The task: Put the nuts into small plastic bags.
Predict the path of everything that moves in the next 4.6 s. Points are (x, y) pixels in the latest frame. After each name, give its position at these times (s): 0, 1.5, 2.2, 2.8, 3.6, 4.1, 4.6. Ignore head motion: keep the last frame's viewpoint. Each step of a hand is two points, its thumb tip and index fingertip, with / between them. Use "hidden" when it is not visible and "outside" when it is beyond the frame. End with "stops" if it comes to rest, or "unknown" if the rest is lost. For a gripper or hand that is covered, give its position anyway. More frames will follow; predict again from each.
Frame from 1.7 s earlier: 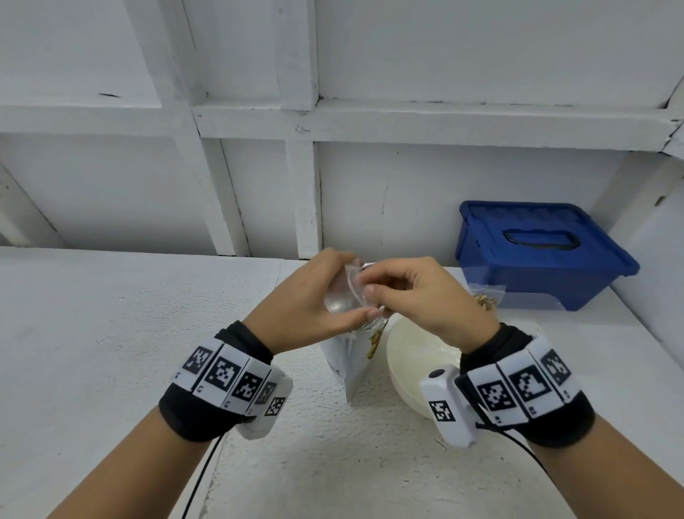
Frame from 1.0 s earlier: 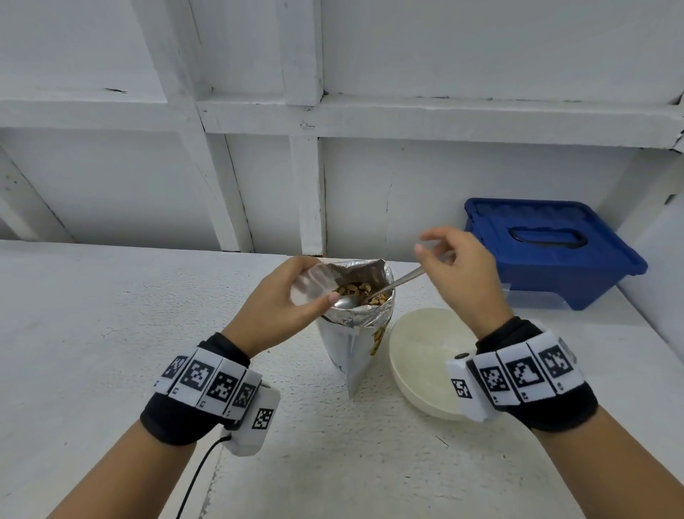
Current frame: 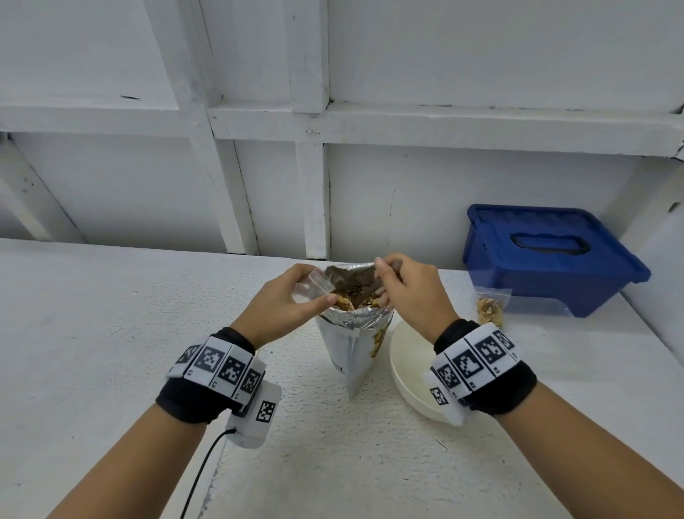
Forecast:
metal spoon: (373, 287) (372, 234) (388, 263) (398, 282) (397, 262) (375, 239) (388, 272)
small clear zip bag: (313, 286) (329, 272) (310, 282) (310, 282) (328, 280) (333, 275) (306, 286)
left hand: (336, 294)/(325, 272) (351, 283)/(337, 252) (334, 286)/(324, 261) (333, 290)/(323, 261) (349, 297)/(341, 264) (354, 284)/(343, 251) (329, 281)/(322, 263)
right hand: (377, 259)/(373, 276) (385, 194)/(381, 209) (376, 264)/(376, 271) (432, 246)/(420, 263) (438, 220)/(426, 240) (393, 191)/(389, 212) (390, 242)/(389, 254)

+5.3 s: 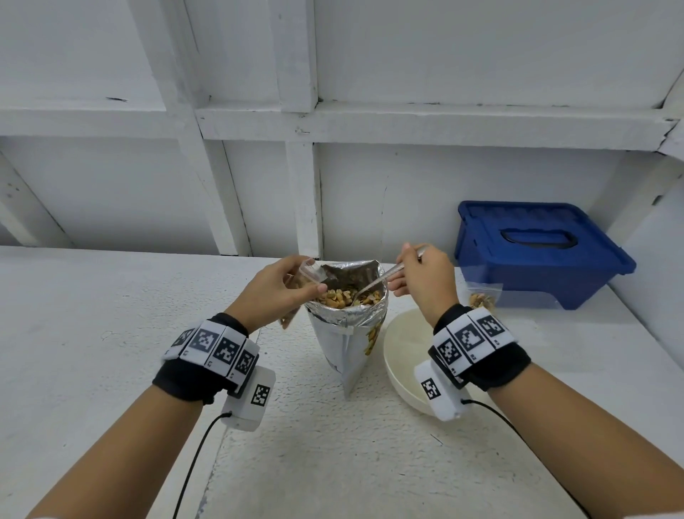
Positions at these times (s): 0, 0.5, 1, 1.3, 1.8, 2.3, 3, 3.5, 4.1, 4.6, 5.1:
metal spoon: (379, 279) (406, 261) (373, 239) (353, 229) (395, 248) (378, 298) stops
small clear zip bag: (301, 285) (313, 278) (320, 271) (311, 271) (291, 284) (311, 263) (331, 257) (381, 245) (492, 303) (486, 309) (483, 309)
left hand: (326, 283)/(321, 263) (334, 296)/(325, 259) (341, 285)/(331, 250) (336, 275)/(328, 253) (313, 262)/(312, 250) (319, 233)/(322, 232) (328, 236)/(336, 231) (324, 249)/(328, 238) (277, 344)/(271, 328) (282, 353)/(267, 324) (282, 352)/(267, 324)
right hand: (407, 239)/(397, 259) (448, 219)/(437, 237) (401, 186)/(394, 209) (369, 176)/(366, 198) (420, 198)/(415, 210) (384, 246)/(389, 249) (348, 264)/(338, 249) (404, 223)/(394, 223) (516, 293)/(510, 295) (496, 308)/(511, 297) (426, 386)/(427, 347)

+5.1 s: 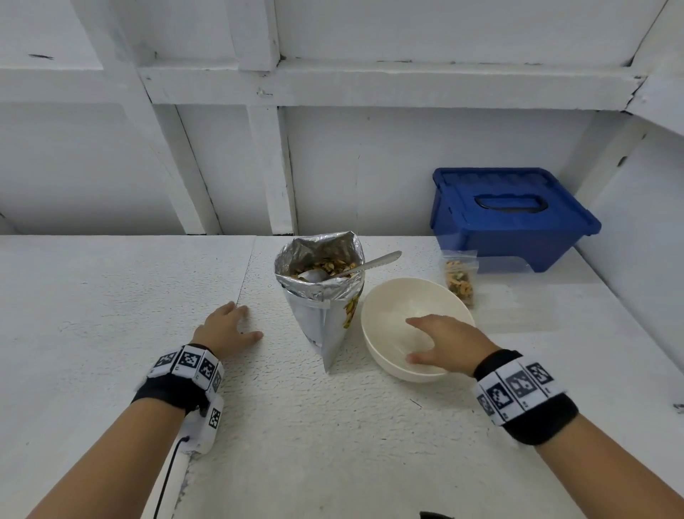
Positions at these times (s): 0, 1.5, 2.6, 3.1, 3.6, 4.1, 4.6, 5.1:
metal spoon: (352, 271) (352, 271) hidden (349, 267) (334, 255) (348, 259) (373, 241) (369, 231)
small clear zip bag: hidden (326, 229) (317, 264) (269, 262) (270, 262) (270, 262) (285, 253) (302, 248)
left hand: (259, 331)/(242, 304) (360, 239)/(333, 192) (343, 285)/(333, 243) (294, 269)/(279, 246) (294, 270)/(280, 246) (296, 273)/(283, 245) (304, 268)/(290, 233) (322, 264)/(312, 229)
right hand: (404, 354)/(405, 316) (347, 232)/(344, 233) (338, 263)/(322, 265) (359, 251)/(365, 246) (340, 232)/(340, 237) (374, 221)/(363, 240) (413, 209)/(401, 221) (406, 199)/(396, 212)

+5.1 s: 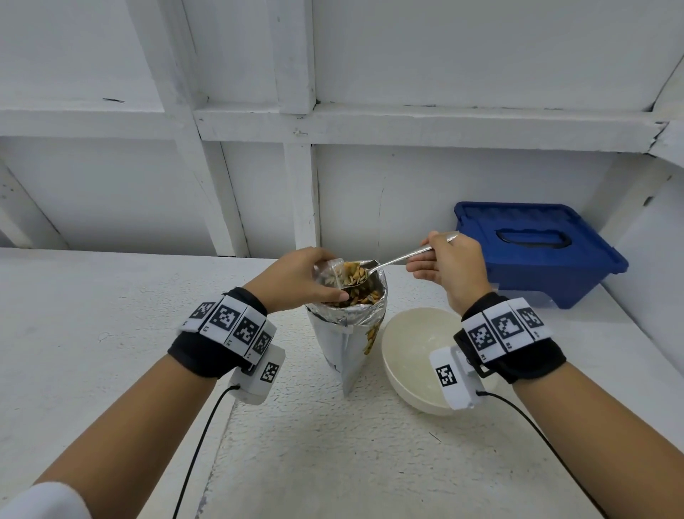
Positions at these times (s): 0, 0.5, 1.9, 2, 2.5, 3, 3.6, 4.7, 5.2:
metal spoon: (393, 261) (364, 241) (373, 285) (378, 283) (409, 258) (393, 252) (372, 229) (367, 277) (379, 280)
small clear zip bag: (329, 274) (330, 270) (302, 284) (303, 282) (320, 279) (338, 271) (329, 265) (311, 273) (308, 271)
left hand: (348, 291)/(339, 257) (353, 282)/(336, 247) (327, 283)/(317, 257) (330, 286)/(316, 255) (342, 291)/(331, 253) (356, 288)/(345, 250) (351, 274)/(332, 249) (335, 275)/(324, 258) (331, 270)/(323, 254)
right hand: (429, 232)/(419, 244) (385, 196)/(381, 216) (404, 249)/(392, 265) (411, 252)/(399, 265) (451, 229)/(439, 241) (425, 219)/(415, 232) (395, 184)/(387, 202) (367, 253)/(363, 269) (414, 247)/(401, 262)

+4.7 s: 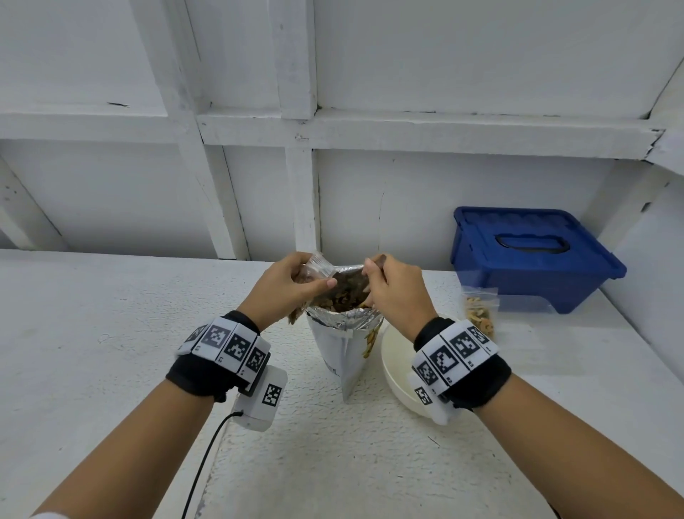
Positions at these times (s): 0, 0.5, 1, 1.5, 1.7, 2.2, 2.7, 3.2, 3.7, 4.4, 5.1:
metal spoon: (367, 280) (379, 284) (402, 259) (389, 253) (383, 254) (366, 219) (382, 273) hidden hidden (377, 293) (377, 293)
small clear zip bag: (311, 276) (308, 274) (312, 283) (331, 275) (333, 274) (318, 267) (301, 260) (313, 265) (337, 260) (398, 260) (493, 324)
left hand: (334, 278)/(324, 262) (331, 274)/(323, 257) (329, 296)/(320, 264) (348, 295)/(337, 263) (354, 293)/(342, 262) (345, 273)/(330, 252) (321, 247)/(313, 235) (327, 235)/(316, 230) (353, 239)/(332, 223) (326, 240)/(328, 237) (284, 357)/(270, 329)
right hand: (367, 257)/(363, 273) (413, 251)/(401, 266) (441, 228)/(429, 241) (422, 220)/(411, 235) (414, 218)/(404, 233) (389, 167)/(380, 188) (413, 235)/(412, 241) (369, 259)/(373, 252) (346, 265)/(350, 263) (419, 226)/(409, 228) (512, 309)/(504, 314)

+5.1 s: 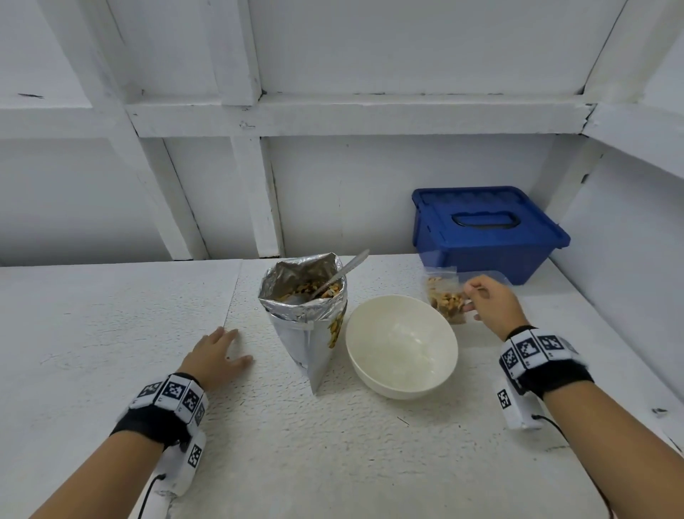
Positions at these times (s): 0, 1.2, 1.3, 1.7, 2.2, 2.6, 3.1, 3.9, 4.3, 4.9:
small clear zip bag: (449, 302) (431, 307) (431, 307) (431, 307) (431, 307) (431, 307) (431, 307) (431, 307) (431, 307) hidden
small clear zip bag: hidden hidden hidden (397, 281) (311, 306) (302, 312) (246, 295) (259, 290) (258, 289) (258, 280)
left hand: (250, 356)/(233, 329) (249, 359)/(235, 331) (248, 358)/(237, 334) (241, 294)/(243, 277) (345, 337)/(330, 273) (339, 340)/(314, 283) (264, 296)/(259, 281) (276, 289)/(272, 275) (277, 290)/(273, 275) (278, 286)/(270, 260)
right hand: (469, 285)/(463, 290) (399, 345)/(396, 356) (398, 339)/(400, 346) (404, 272)/(408, 273) (331, 299)/(316, 301) (323, 300)/(296, 304) (343, 265)/(371, 244) (324, 257)/(321, 263) (338, 253)/(330, 266) (384, 242)/(372, 249)

